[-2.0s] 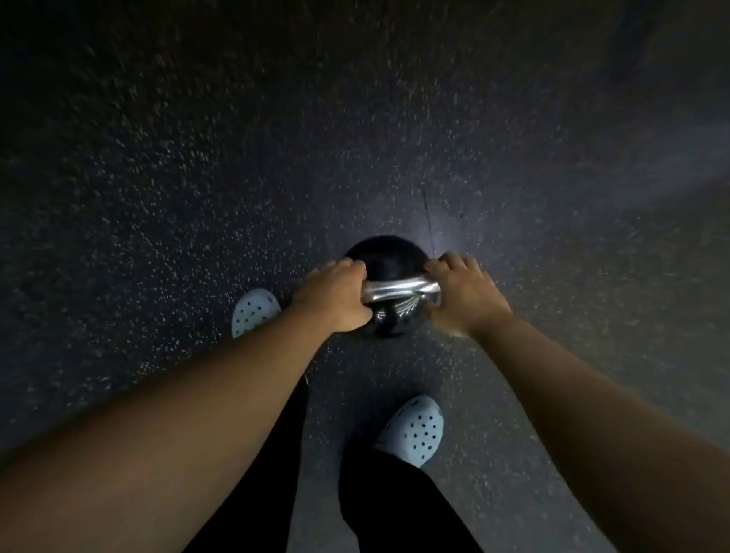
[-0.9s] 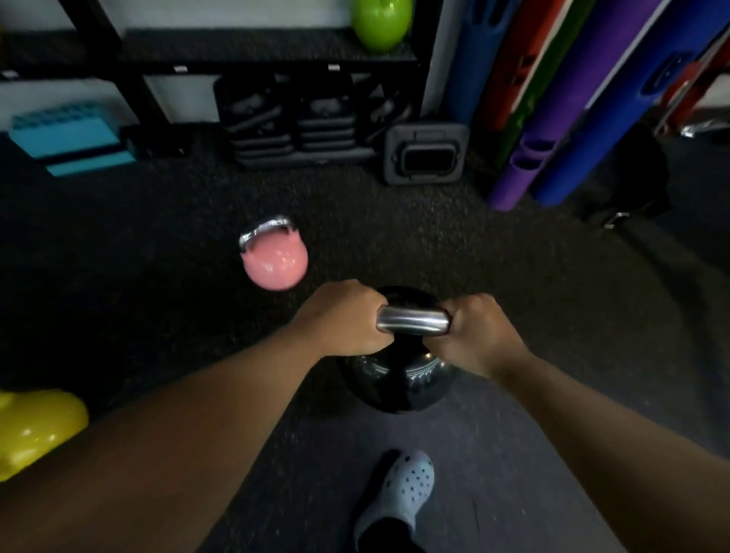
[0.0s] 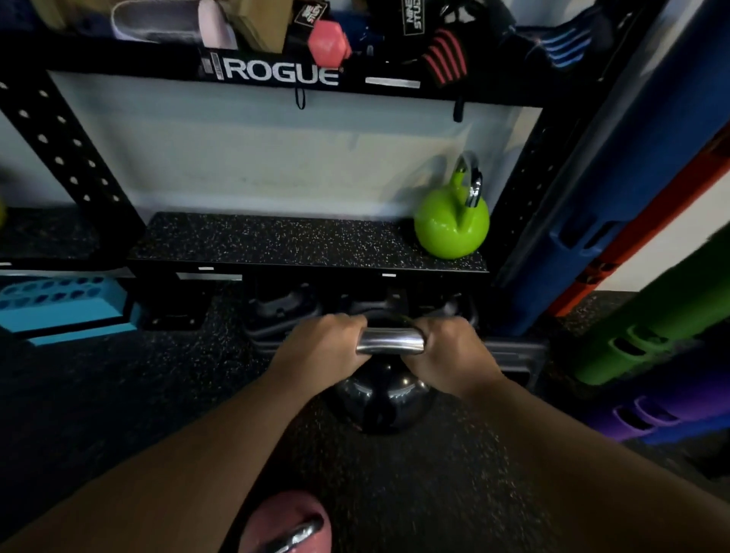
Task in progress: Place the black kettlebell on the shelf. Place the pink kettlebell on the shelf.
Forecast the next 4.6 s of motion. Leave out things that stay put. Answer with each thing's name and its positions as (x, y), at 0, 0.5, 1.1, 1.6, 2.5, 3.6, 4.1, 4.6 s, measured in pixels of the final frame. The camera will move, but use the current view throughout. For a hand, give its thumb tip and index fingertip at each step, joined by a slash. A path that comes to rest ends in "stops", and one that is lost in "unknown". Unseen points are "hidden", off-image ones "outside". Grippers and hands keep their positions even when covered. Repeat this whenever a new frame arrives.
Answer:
black kettlebell: (382, 382) (376, 247) (378, 224) (371, 224) stops
pink kettlebell: (287, 528) hidden hidden hidden (291, 538) (279, 408) (252, 255) (254, 244)
left hand: (372, 343)/(359, 343) (365, 211)/(362, 205) (367, 191)/(362, 184) (313, 224)/(306, 189) outside/(226, 529) (240, 368)/(237, 368) (213, 207)/(207, 206) (208, 179)/(207, 176)
right hand: (409, 347)/(412, 349) (392, 213)/(394, 210) (392, 189)/(394, 185) (344, 193)/(334, 164) (286, 511)/(273, 495) (268, 361)/(273, 361) (240, 207)/(236, 203) (231, 180)/(233, 178)

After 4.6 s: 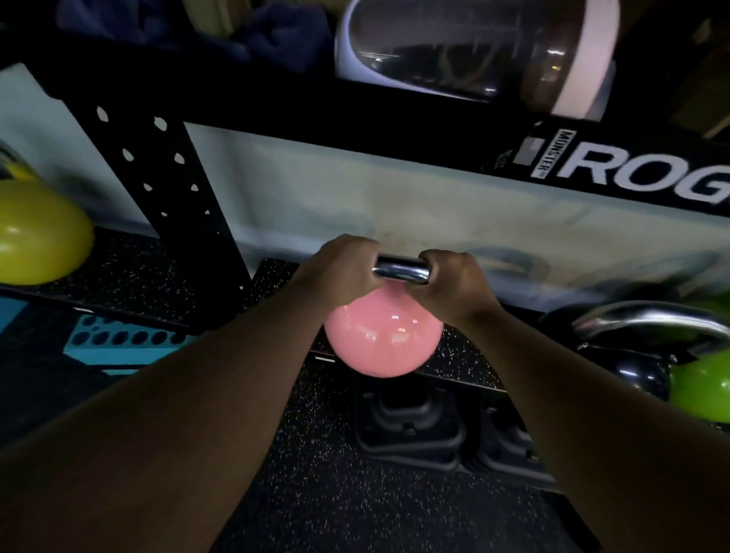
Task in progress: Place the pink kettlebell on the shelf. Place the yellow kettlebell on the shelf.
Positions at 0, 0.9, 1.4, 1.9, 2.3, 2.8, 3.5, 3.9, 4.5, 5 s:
pink kettlebell: (384, 323) (388, 309) (378, 304) stops
yellow kettlebell: outside outside outside outside outside outside outside outside (84, 298) (138, 268)
left hand: (378, 275)/(373, 266) (339, 302)/(334, 240) outside unknown
right hand: (415, 282)/(414, 274) (386, 267)/(377, 208) (85, 446)/(66, 426) outside outside outside outside outside outside/(9, 262) (65, 227)/(73, 220)

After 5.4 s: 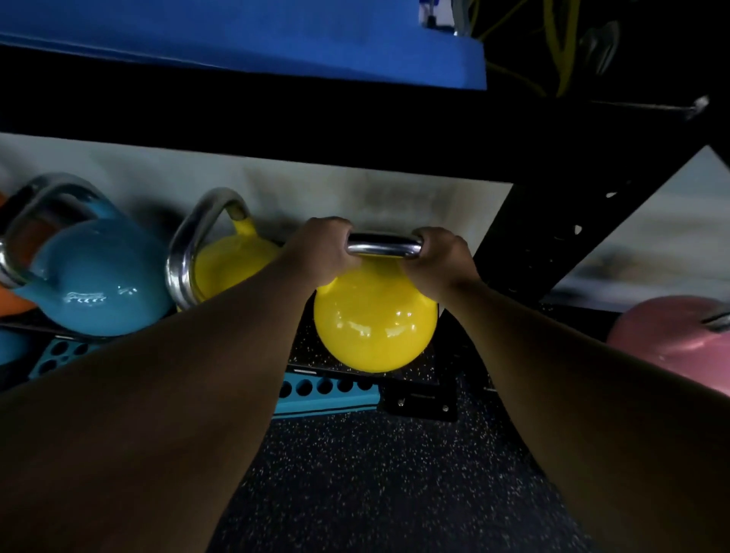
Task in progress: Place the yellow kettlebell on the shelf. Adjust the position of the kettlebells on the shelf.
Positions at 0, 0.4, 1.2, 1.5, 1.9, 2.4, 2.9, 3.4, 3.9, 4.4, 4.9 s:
left hand: (358, 257)/(348, 244) (360, 255)/(352, 237) (383, 374)/(369, 361) (568, 402)/(555, 391) outside outside outside outside outside outside outside
right hand: (410, 253)/(405, 250) (409, 254)/(403, 244) (492, 351)/(478, 317) outside/(707, 394) outside outside outside outside outside outside outside

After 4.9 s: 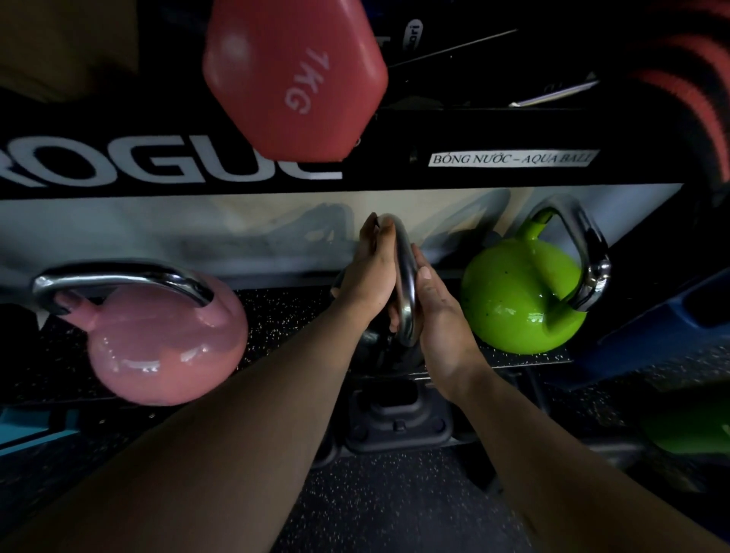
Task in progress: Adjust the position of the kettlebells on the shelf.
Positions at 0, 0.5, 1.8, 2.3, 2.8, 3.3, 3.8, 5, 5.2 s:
black kettlebell: (389, 325) (388, 325) (358, 310) (358, 310) (358, 310) (358, 310) (358, 310) hidden hidden
pink kettlebell: (167, 337) (167, 337) (136, 336) (100, 339) (91, 333) (69, 334) (56, 337) outside outside
left hand: (388, 213)/(383, 208) (392, 218)/(380, 211) (55, 230)/(47, 231) (0, 219)/(74, 222) (15, 218)/(100, 227) (15, 226)/(83, 217) (9, 233)/(66, 229) outside outside
right hand: (422, 271)/(407, 249) (419, 271)/(407, 248) (54, 270)/(90, 290) (48, 278)/(47, 263) (24, 281)/(46, 262) (21, 281)/(18, 266) (2, 281)/(30, 270) outside outside

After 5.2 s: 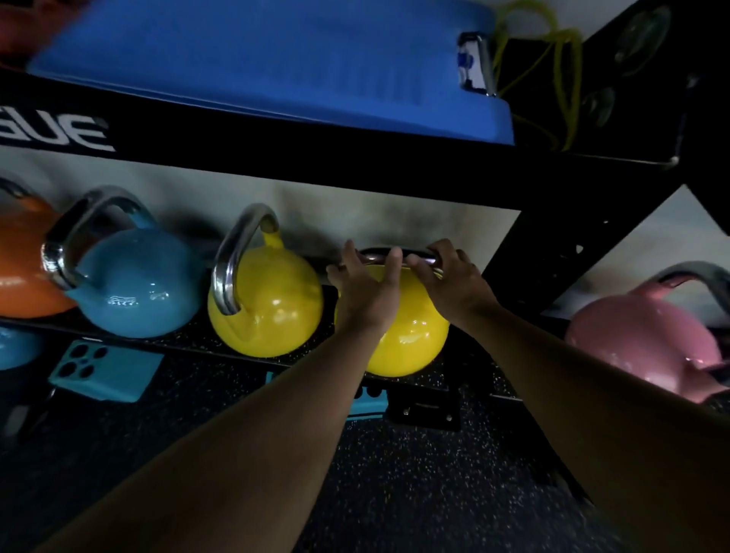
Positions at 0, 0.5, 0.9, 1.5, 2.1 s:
left hand: (399, 251)/(355, 234) (373, 233)/(335, 239) (402, 232)/(386, 236) (390, 223)/(394, 224) (386, 226)/(391, 223)
right hand: (411, 259)/(427, 254) (414, 255)/(423, 271) (434, 277)/(424, 262) (403, 272)/(408, 250) (398, 271)/(407, 250)

